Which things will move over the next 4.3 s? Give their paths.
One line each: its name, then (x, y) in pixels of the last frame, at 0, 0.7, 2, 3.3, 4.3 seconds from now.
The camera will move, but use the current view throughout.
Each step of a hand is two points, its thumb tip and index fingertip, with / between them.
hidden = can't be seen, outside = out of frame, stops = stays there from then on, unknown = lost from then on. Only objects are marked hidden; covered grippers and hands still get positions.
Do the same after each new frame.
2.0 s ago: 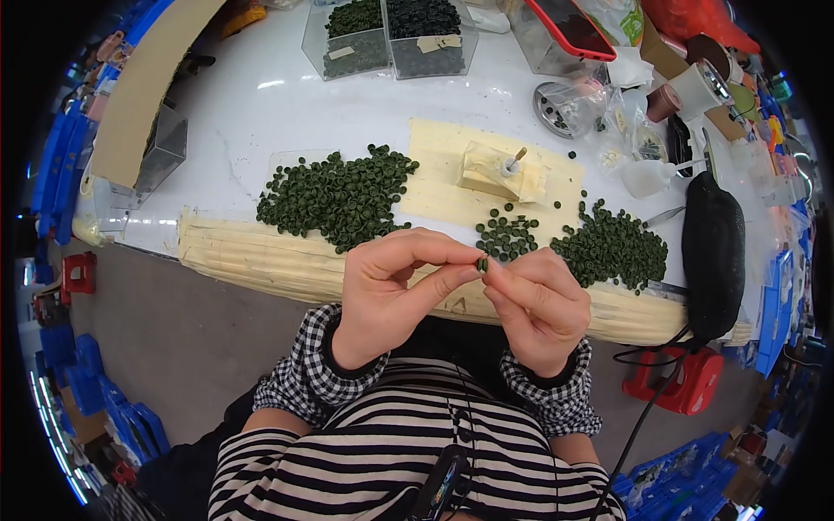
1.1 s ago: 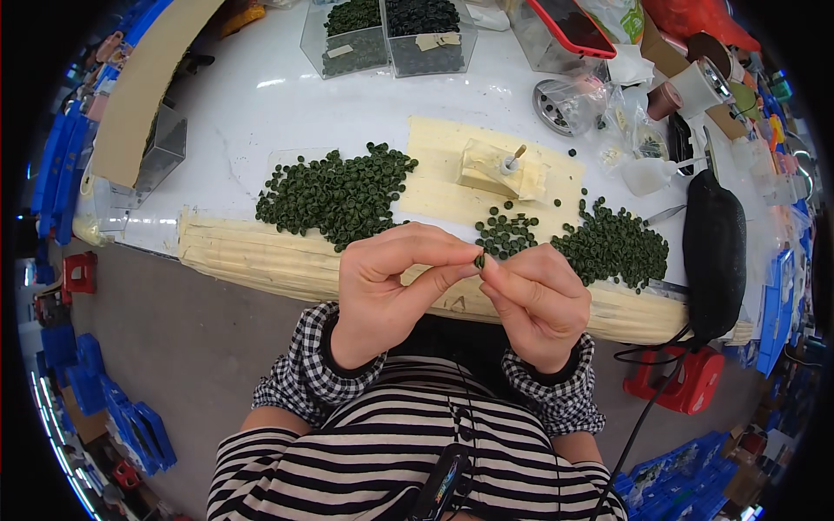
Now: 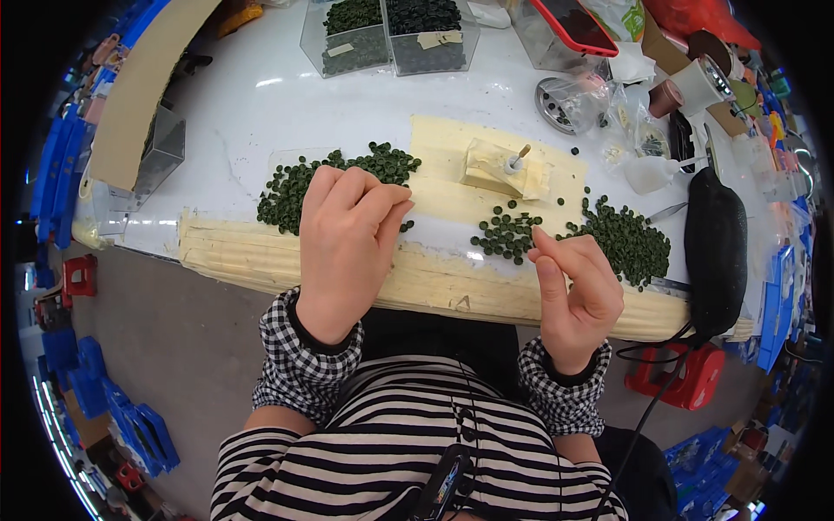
small dark green disc: hidden (426, 217) (465, 229) (441, 227) (447, 228)
thin wooden glue stick: (524, 152) (521, 153) (492, 215) (525, 152) (525, 152)
left hand: (402, 207)/(401, 198) (418, 225)/(420, 205) (441, 216)/(468, 218) (425, 231)/(443, 212) (432, 232)/(446, 212)
right hand: (534, 256)/(538, 231) (527, 161)/(535, 152) (517, 205)/(510, 199) (623, 206)/(627, 204) (572, 227)/(568, 207)

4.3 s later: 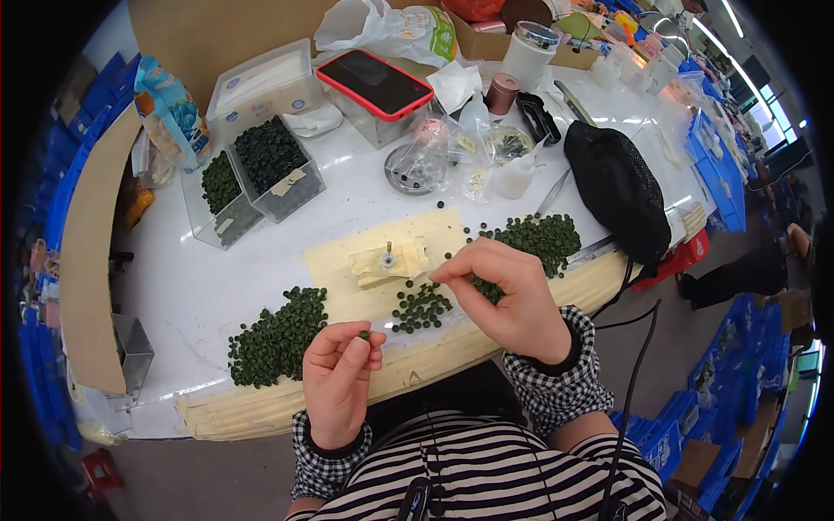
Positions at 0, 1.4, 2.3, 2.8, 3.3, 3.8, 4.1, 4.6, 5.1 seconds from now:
small dark green disc: (365, 335) (390, 312) (393, 313) (396, 316) stops
small dark green disc: (434, 283) (396, 310) (395, 310) (399, 314) stops
left hand: (356, 344)/(359, 323) (384, 326)/(384, 300) (390, 325)/(387, 301) (392, 330)/(389, 311) (391, 332)/(389, 313) stops
right hand: (457, 280)/(444, 269) (407, 317)/(403, 304) (409, 324)/(398, 309) (411, 332)/(398, 315) (412, 335)/(399, 316) stops

